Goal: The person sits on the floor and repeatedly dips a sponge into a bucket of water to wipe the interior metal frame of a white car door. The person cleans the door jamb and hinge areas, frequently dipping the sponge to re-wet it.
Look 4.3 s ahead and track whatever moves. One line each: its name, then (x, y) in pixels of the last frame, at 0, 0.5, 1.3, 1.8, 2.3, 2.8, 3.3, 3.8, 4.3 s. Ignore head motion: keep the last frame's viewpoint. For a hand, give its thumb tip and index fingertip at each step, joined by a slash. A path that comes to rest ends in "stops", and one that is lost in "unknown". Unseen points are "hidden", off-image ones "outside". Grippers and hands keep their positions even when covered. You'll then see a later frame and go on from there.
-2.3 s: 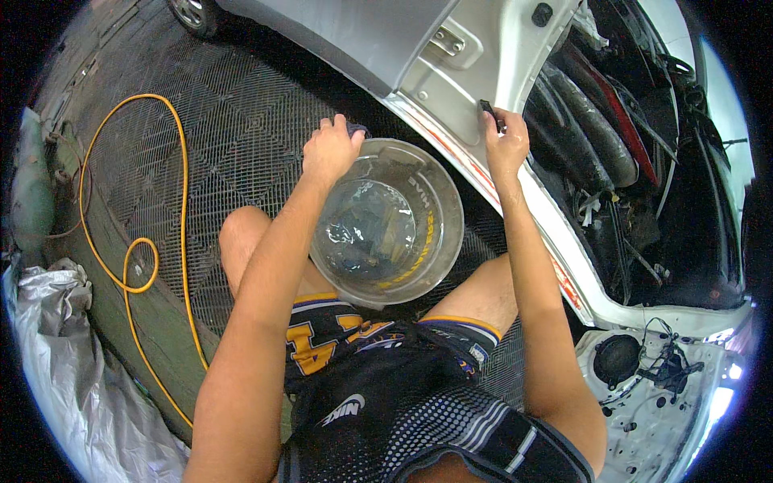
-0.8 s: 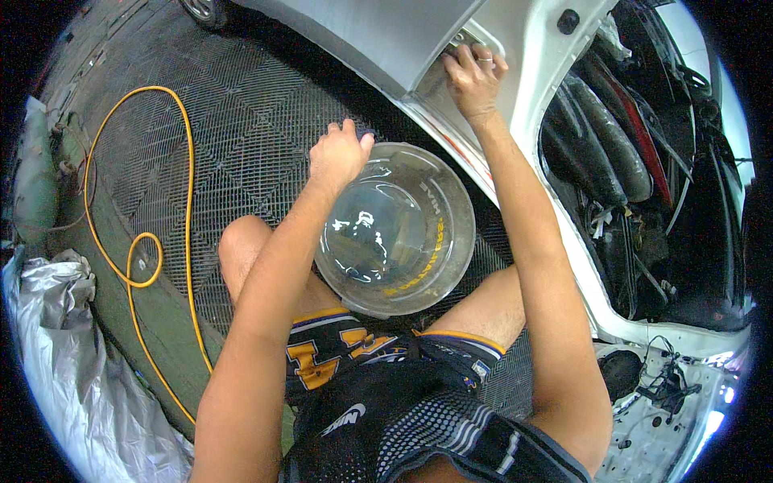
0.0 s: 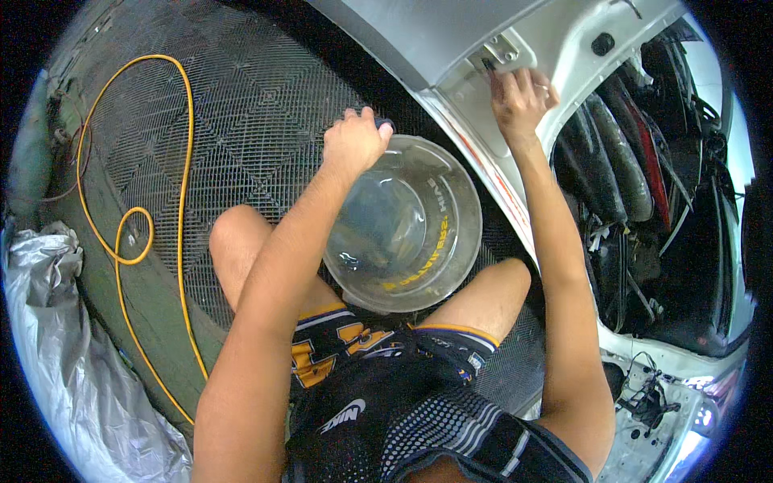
black sandpaper piece: (489, 65) (492, 55) hidden hidden hidden hidden (451, 122) (460, 119) (445, 96)
left hand: (386, 127)/(364, 121) (388, 123)/(364, 115) (386, 120)/(362, 115) (383, 119)/(359, 111) (376, 117)/(352, 111) (376, 118)/(353, 111) (376, 118)/(352, 112) (384, 119)/(361, 115) (388, 119)/(365, 114)
right hand: (497, 85)/(502, 82) (488, 60)/(519, 43) (480, 117)/(480, 114) (457, 126)/(456, 119) (434, 115)/(434, 108) (437, 126)/(442, 122) (455, 127)/(455, 121) (453, 118)/(457, 108) (453, 109)/(451, 101)

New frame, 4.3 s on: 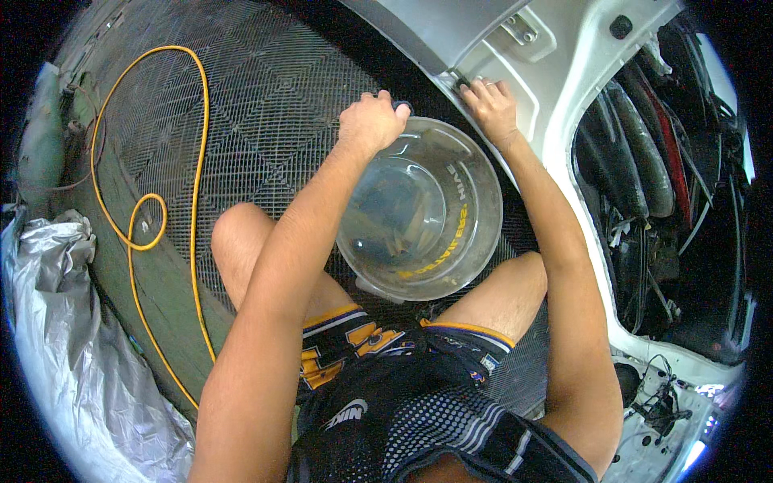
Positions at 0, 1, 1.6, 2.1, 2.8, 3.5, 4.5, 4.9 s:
dark blue sponge cloth: (400, 106) (399, 110) (400, 109) (400, 110) (398, 106) (397, 180) (431, 74) (380, 104)
black sandpaper piece: (461, 83) (468, 73) (466, 70) (469, 80) (486, 62) (477, 145) (445, 96) (444, 80)
left hand: (402, 107)/(379, 102) (400, 108)/(377, 105) (402, 111)/(378, 106) (402, 109)/(379, 106) (399, 107)/(377, 103) (399, 188)/(399, 179) (444, 81)/(421, 61) (391, 108)/(372, 98)
right hand: (470, 97)/(467, 89) (471, 84)/(472, 75) (473, 75)/(469, 67) (475, 91)/(478, 85) (492, 73)/(493, 66) (478, 145)/(480, 146) (447, 103)/(452, 102) (443, 87)/(454, 84)

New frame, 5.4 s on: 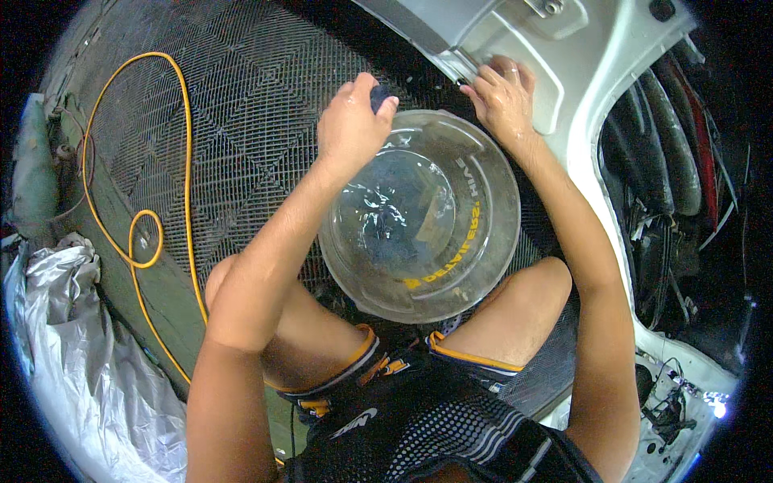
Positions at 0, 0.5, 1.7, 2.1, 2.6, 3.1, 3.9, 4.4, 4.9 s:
dark blue sponge cloth: (380, 95) (390, 96) (346, 88) (345, 86) (367, 220) (375, 107) hidden hidden hidden
black sandpaper piece: (465, 81) (450, 61) hidden hidden (582, 268) (536, 197) (570, 260) (581, 286) (600, 328)
left hand: (391, 101)/(371, 89) (397, 101)/(379, 87) (367, 86)/(342, 79) (364, 81)/(342, 67) (362, 233)/(361, 213) (380, 110)/(384, 91) (358, 101)/(337, 92) (314, 84)/(298, 86) (308, 78)/(294, 73)
right hand: (463, 88)/(478, 87) (448, 74)/(461, 71) (520, 192)/(520, 174) (571, 299)/(574, 295) (582, 267)/(588, 261) (540, 225)/(535, 208) (475, 134)/(460, 103) (574, 308)/(579, 289) (588, 336)/(603, 326)

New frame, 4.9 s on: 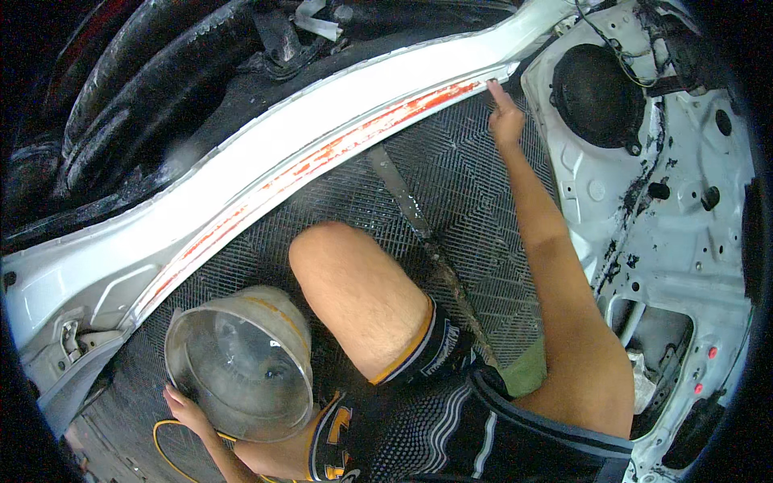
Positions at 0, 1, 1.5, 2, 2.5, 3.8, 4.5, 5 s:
dark blue sponge cloth: hidden (212, 352) (285, 337) (133, 293) (176, 370) hidden hidden hidden
black sandpaper piece: (492, 82) (392, 126) (237, 225) (207, 268) (179, 315) (57, 290) (36, 312) hidden
left hand: (167, 387)/(166, 384) (221, 345)/(209, 342) (294, 344)/(284, 331) (130, 295)/(121, 303) (174, 365)/(168, 373) (174, 353)/(172, 362) stops
right hand: (499, 102)/(489, 79) (418, 146)/(390, 136) (278, 223)/(247, 233) (177, 289)/(165, 295) (185, 306)/(168, 315) (58, 279)/(51, 285) (272, 300)/(272, 296) unknown

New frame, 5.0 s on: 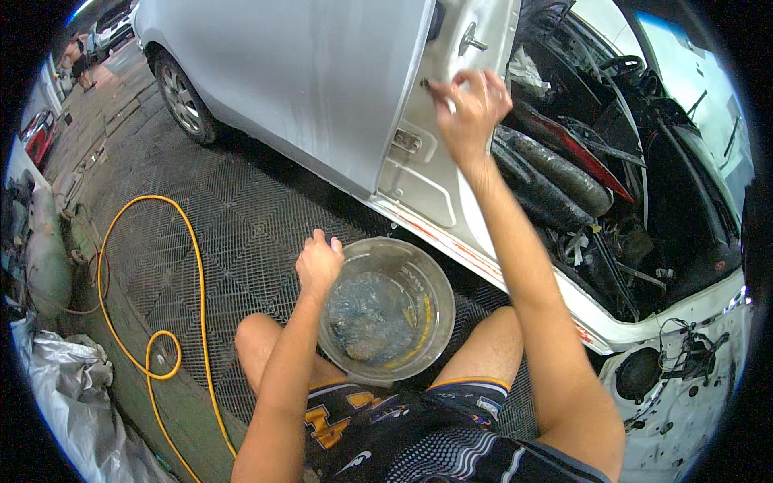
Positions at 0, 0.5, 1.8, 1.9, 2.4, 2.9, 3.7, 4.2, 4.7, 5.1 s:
black sandpaper piece: (428, 86) (394, 252) (442, 36) (436, 40) (407, 60) (401, 60) (414, 58) (423, 57) hidden hidden
left hand: (334, 239)/(319, 238) (352, 239)/(342, 234) (445, 74)/(430, 53) (437, 89)/(426, 63) (447, 40)/(409, 44) (444, 42)/(399, 46) (437, 64)/(392, 43) (454, 67)/(424, 44) (416, 144)/(416, 135) (365, 335)/(362, 331)
right hand: (435, 94)/(434, 88) (393, 241)/(394, 236) (479, 241)/(485, 220) stops

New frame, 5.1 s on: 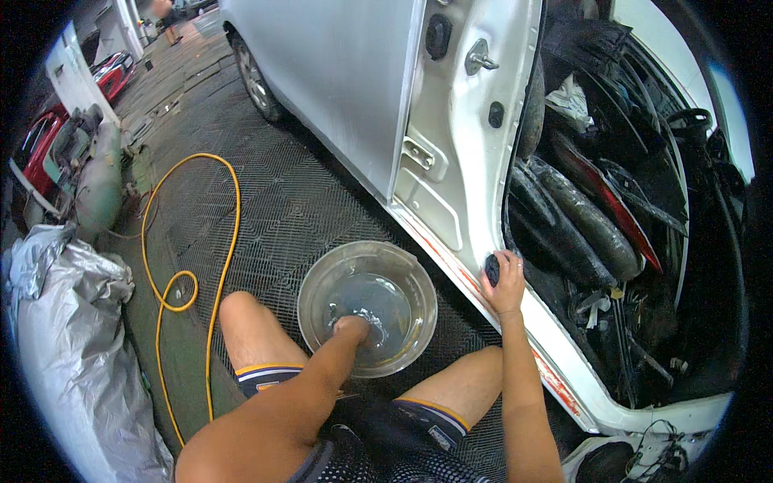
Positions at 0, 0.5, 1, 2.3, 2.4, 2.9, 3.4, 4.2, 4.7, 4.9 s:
black sandpaper piece: hidden hidden hidden hidden hidden (362, 314) hidden hidden (358, 292) (339, 317)
left hand: (357, 331)/(356, 326) (418, 91)/(402, 74) (426, 8)/outside (408, 18)/(399, 20) (419, 24)/(409, 20) (364, 316)/(362, 313) (378, 273)/(364, 239) (425, 118)/(403, 108) (354, 292)/(356, 288) (342, 321)/(337, 320)

